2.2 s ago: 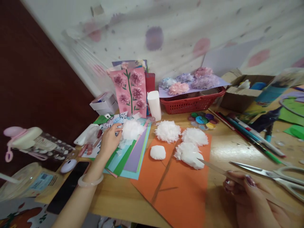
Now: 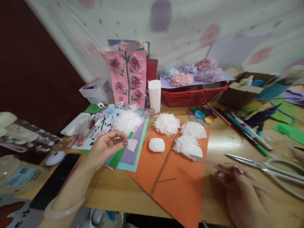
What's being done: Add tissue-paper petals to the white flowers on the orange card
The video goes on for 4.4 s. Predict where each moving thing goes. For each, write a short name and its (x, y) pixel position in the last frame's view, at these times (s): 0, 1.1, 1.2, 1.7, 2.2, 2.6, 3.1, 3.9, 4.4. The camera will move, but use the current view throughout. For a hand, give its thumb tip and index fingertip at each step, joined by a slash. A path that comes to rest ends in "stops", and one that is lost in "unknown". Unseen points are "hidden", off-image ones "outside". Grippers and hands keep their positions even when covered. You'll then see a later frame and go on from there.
pointed wooden craft stick: (233, 173) (219, 177) (217, 178) (219, 175) (217, 176) (220, 174) (222, 175) stops
small white tissue-paper square: (132, 145) (182, 168) (183, 168) (182, 167) (184, 168) stops
left hand: (129, 141)/(126, 140) (181, 165)/(178, 155) (183, 166)/(180, 158) (184, 166)/(181, 159) (187, 170)/(181, 160) (185, 173)/(182, 156) (184, 173)/(183, 169) (187, 172)/(185, 176) (185, 168)/(184, 174)
right hand: (231, 168)/(223, 168) (232, 168)/(216, 177) (230, 170)/(214, 180) (230, 168)/(215, 175) (227, 170)/(213, 174) (231, 166)/(217, 173) (233, 167)/(219, 174) (233, 168)/(219, 177) (232, 169)/(220, 178)

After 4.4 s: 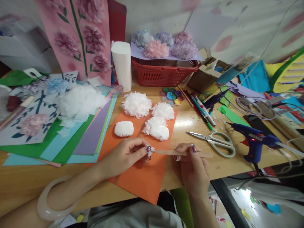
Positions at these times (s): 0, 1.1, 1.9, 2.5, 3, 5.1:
pointed wooden craft stick: (182, 153) (189, 165) (170, 125) (163, 123) (161, 121) hidden
left hand: (152, 150)/(150, 156) (151, 146)/(151, 152) (144, 124)/(146, 132) (147, 125)/(145, 132) (144, 127)/(141, 135) (74, 107)/(69, 97)
right hand: (191, 145)/(181, 154) (209, 161)/(184, 160) (175, 113)/(157, 131) (165, 112)/(155, 129) (157, 110)/(154, 126) unknown

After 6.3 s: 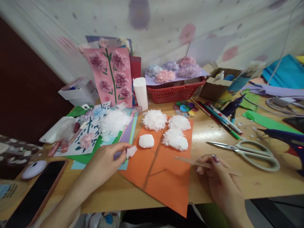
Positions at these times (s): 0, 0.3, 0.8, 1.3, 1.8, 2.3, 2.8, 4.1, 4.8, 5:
pointed wooden craft stick: (205, 165) (206, 166) (207, 166) (203, 168) (205, 167) (204, 170) (205, 170) (203, 168) (199, 169) (198, 170)
small white tissue-paper square: (131, 151) (134, 160) (141, 166) (144, 166) (163, 159) (171, 161) (174, 164) (172, 167) (172, 164) (172, 167)
small white tissue-paper square: (131, 151) (134, 160) (144, 166) stops
small white tissue-paper square: (131, 151) (134, 160) (144, 166) stops
left hand: (125, 150)/(131, 148) (128, 156)/(130, 153) (130, 157)/(134, 149) (140, 161)/(138, 166) (160, 159)/(156, 157) (169, 161)/(170, 155) (171, 164)/(172, 151) (168, 161)/(171, 149) (171, 164)/(170, 150) (173, 168)/(171, 152)

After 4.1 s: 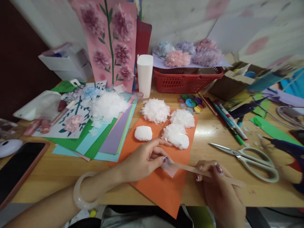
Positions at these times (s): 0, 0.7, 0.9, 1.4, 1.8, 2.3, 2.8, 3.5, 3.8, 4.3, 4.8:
pointed wooden craft stick: (205, 174) (202, 175) (200, 176) (206, 170) (201, 175) (198, 175) (237, 141) (204, 138) (199, 137) (196, 136) (211, 139)
small white tissue-paper square: (170, 167) (171, 164) (170, 168) (169, 167) (168, 165) (168, 166) (170, 139) (169, 137) (167, 137) (167, 137) hidden
left hand: (166, 160)/(171, 147) (170, 165)/(170, 147) (173, 171)/(171, 150) (172, 173)/(168, 149) (173, 169)/(168, 150) (172, 169)/(170, 155) (169, 137)/(172, 135) (172, 131)/(173, 125) (170, 131)/(172, 125) (167, 132)/(171, 124) (154, 134)/(155, 130)
right hand: (216, 166)/(202, 172) (216, 165)/(200, 173) (215, 166)/(198, 172) (225, 164)/(207, 168) (220, 165)/(201, 172) (212, 164)/(196, 173) (261, 126)/(225, 141) (216, 128)/(196, 136) (207, 126)/(192, 135) (202, 125)/(191, 135) (221, 128)/(200, 139)

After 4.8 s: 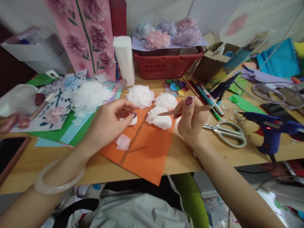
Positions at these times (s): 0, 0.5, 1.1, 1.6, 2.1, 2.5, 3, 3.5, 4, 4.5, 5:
pointed wooden craft stick: (183, 111) (190, 122) (180, 145) (173, 140) (165, 143) (168, 145) (169, 144) (178, 139) (172, 145) (175, 143) (172, 146)
small white tissue-paper square: (123, 142) (122, 142) (123, 143) (122, 135) (133, 140) (139, 145) (140, 145) (143, 144) (144, 145) (144, 146) (142, 150)
small white tissue-paper square: (123, 142) (122, 142) (124, 143) (125, 136) (146, 140) stops
left hand: (134, 115)/(136, 111) (123, 138)/(122, 132) (118, 135)/(119, 138) (116, 134)/(117, 132) (129, 136)/(124, 132) (137, 140)/(134, 132) (138, 141)/(136, 134) (139, 142)/(136, 134) (140, 143)/(138, 135) (139, 142)/(134, 135) (143, 146)/(140, 137)
right hand: (189, 98)/(176, 114) (198, 106)/(183, 128) (194, 130)/(180, 146) (179, 130)/(170, 143) (167, 136)/(156, 146) (175, 135)/(164, 146) (178, 133)/(167, 146) (185, 131)/(174, 142) (180, 135)/(169, 147) (183, 133)/(172, 143) (179, 134)/(169, 148)

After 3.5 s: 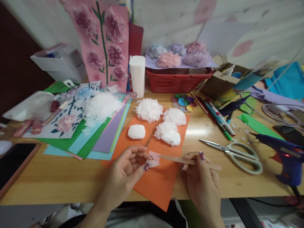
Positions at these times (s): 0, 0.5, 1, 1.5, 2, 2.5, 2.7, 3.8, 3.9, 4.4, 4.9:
pointed wooden craft stick: (190, 161) (183, 168) (186, 166) (184, 169) (184, 167) (194, 124) (186, 121) (188, 128) (187, 128) (205, 123) (227, 171)
small white tissue-paper square: (152, 164) (153, 164) (153, 165) (150, 170) (150, 164) (160, 140) (163, 137) hidden hidden hidden hidden
left hand: (149, 161)/(145, 151) (149, 161)/(147, 152) (149, 160)/(143, 151) (151, 164)/(148, 154) (147, 161)/(142, 150) (153, 139)/(151, 129) (159, 134)/(157, 125) (164, 129)/(164, 121) (162, 129)/(163, 120) (148, 149)/(149, 146) (198, 167)/(188, 174)
right hand: (198, 154)/(185, 163) (192, 158)/(179, 169) (195, 156)/(183, 165) (192, 157)/(179, 170) (194, 156)/(182, 168) (195, 112)/(190, 128) (187, 109)/(185, 122) (187, 118)/(182, 128) (184, 119)/(180, 129) (213, 111)/(201, 127) (252, 160)/(230, 171)

